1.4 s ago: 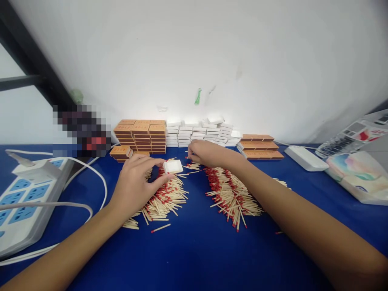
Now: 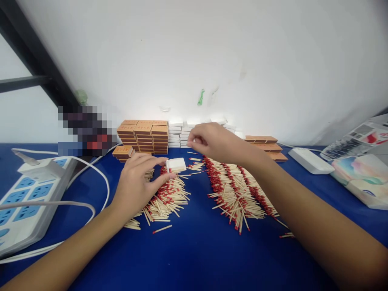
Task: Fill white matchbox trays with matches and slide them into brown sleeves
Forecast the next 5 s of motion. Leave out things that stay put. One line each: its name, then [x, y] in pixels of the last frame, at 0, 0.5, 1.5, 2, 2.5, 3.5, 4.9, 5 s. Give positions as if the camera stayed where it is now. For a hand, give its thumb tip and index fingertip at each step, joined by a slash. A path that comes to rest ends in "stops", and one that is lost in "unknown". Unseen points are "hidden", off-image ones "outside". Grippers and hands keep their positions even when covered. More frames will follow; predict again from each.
right hand: [190, 144]/[194, 150] [202, 160]/[202, 163] [180, 163]/[180, 167] [202, 161]/[203, 163] [204, 160]/[206, 162] [194, 159]/[197, 162] [206, 161]/[207, 163] [206, 162]/[209, 161]

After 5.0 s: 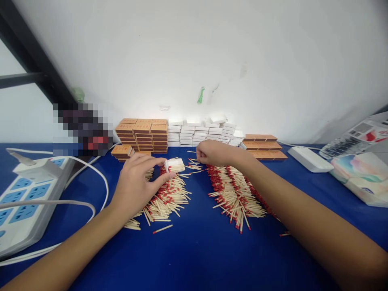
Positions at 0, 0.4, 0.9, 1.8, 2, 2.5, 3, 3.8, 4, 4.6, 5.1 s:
right hand: [206, 160]/[209, 160] [187, 159]/[187, 159] [179, 164]/[182, 165] [198, 160]/[204, 162] [197, 164]/[202, 165] [196, 161]/[199, 164] [198, 162]/[205, 163] [186, 154]/[190, 157] [178, 162]/[182, 164] [206, 164]/[208, 162] [203, 160]/[205, 160]

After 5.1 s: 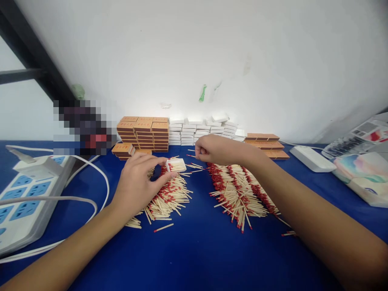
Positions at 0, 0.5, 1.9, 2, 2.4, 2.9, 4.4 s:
right hand: [204, 159]/[207, 159] [185, 167]/[190, 172] [196, 165]/[205, 164] [196, 165]/[204, 165] [201, 164]/[206, 165] [206, 162]/[209, 163] [198, 159]/[198, 160]

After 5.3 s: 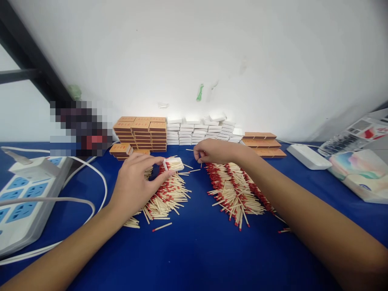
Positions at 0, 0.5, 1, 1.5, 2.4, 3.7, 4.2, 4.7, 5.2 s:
right hand: [204, 160]/[200, 162] [206, 163]/[200, 163] [193, 163]/[200, 164] [192, 165]/[198, 168] [178, 156]/[185, 159] [188, 173]/[190, 173] [191, 170]/[194, 171] [198, 161]/[204, 164] [188, 163]/[190, 166]

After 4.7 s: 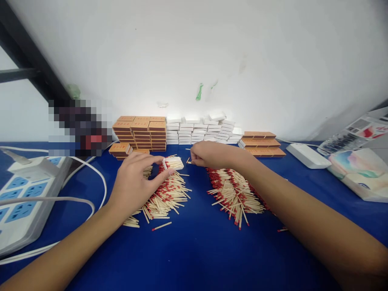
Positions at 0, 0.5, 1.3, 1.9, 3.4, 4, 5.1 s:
white matchbox tray: [173, 163] [176, 165] [172, 162] [172, 162] [172, 162] [170, 159] [167, 154]
left hand: [173, 170]/[166, 162] [177, 173]/[170, 163] [172, 168]/[164, 161] [173, 169]/[165, 161] [172, 169]/[165, 161] [170, 166]/[163, 158] [165, 161]/[159, 154]
right hand: [198, 161]/[203, 164] [187, 162]/[189, 166] [186, 158]/[192, 159] [191, 149]/[199, 154] [190, 155]/[196, 157] [176, 149]/[182, 151] [180, 159]/[182, 160]

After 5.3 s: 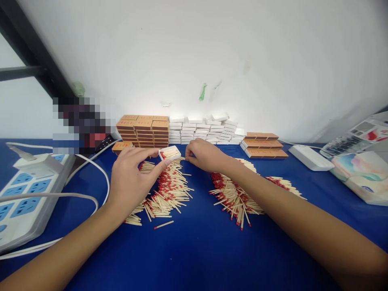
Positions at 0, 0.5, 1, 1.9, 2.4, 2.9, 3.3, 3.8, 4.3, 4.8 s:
white matchbox tray: [170, 154] [171, 155] [172, 156] [176, 163] [168, 155] [170, 157] [169, 160] [166, 150] [169, 153] [169, 155]
left hand: [169, 160]/[162, 153] [170, 161]/[163, 154] [171, 163]/[163, 156] [176, 170]/[169, 159] [168, 161]/[161, 154] [170, 163]/[162, 156] [173, 165]/[165, 158] [165, 157]/[158, 149] [168, 160]/[161, 153] [168, 161]/[161, 154]
right hand: [189, 157]/[189, 160] [191, 155]/[191, 159] [193, 155]/[194, 159] [183, 158]/[187, 161] [189, 152]/[193, 153] [191, 151]/[193, 154] [176, 159]/[180, 162] [182, 157]/[179, 158] [190, 158]/[192, 162] [193, 155]/[195, 159]

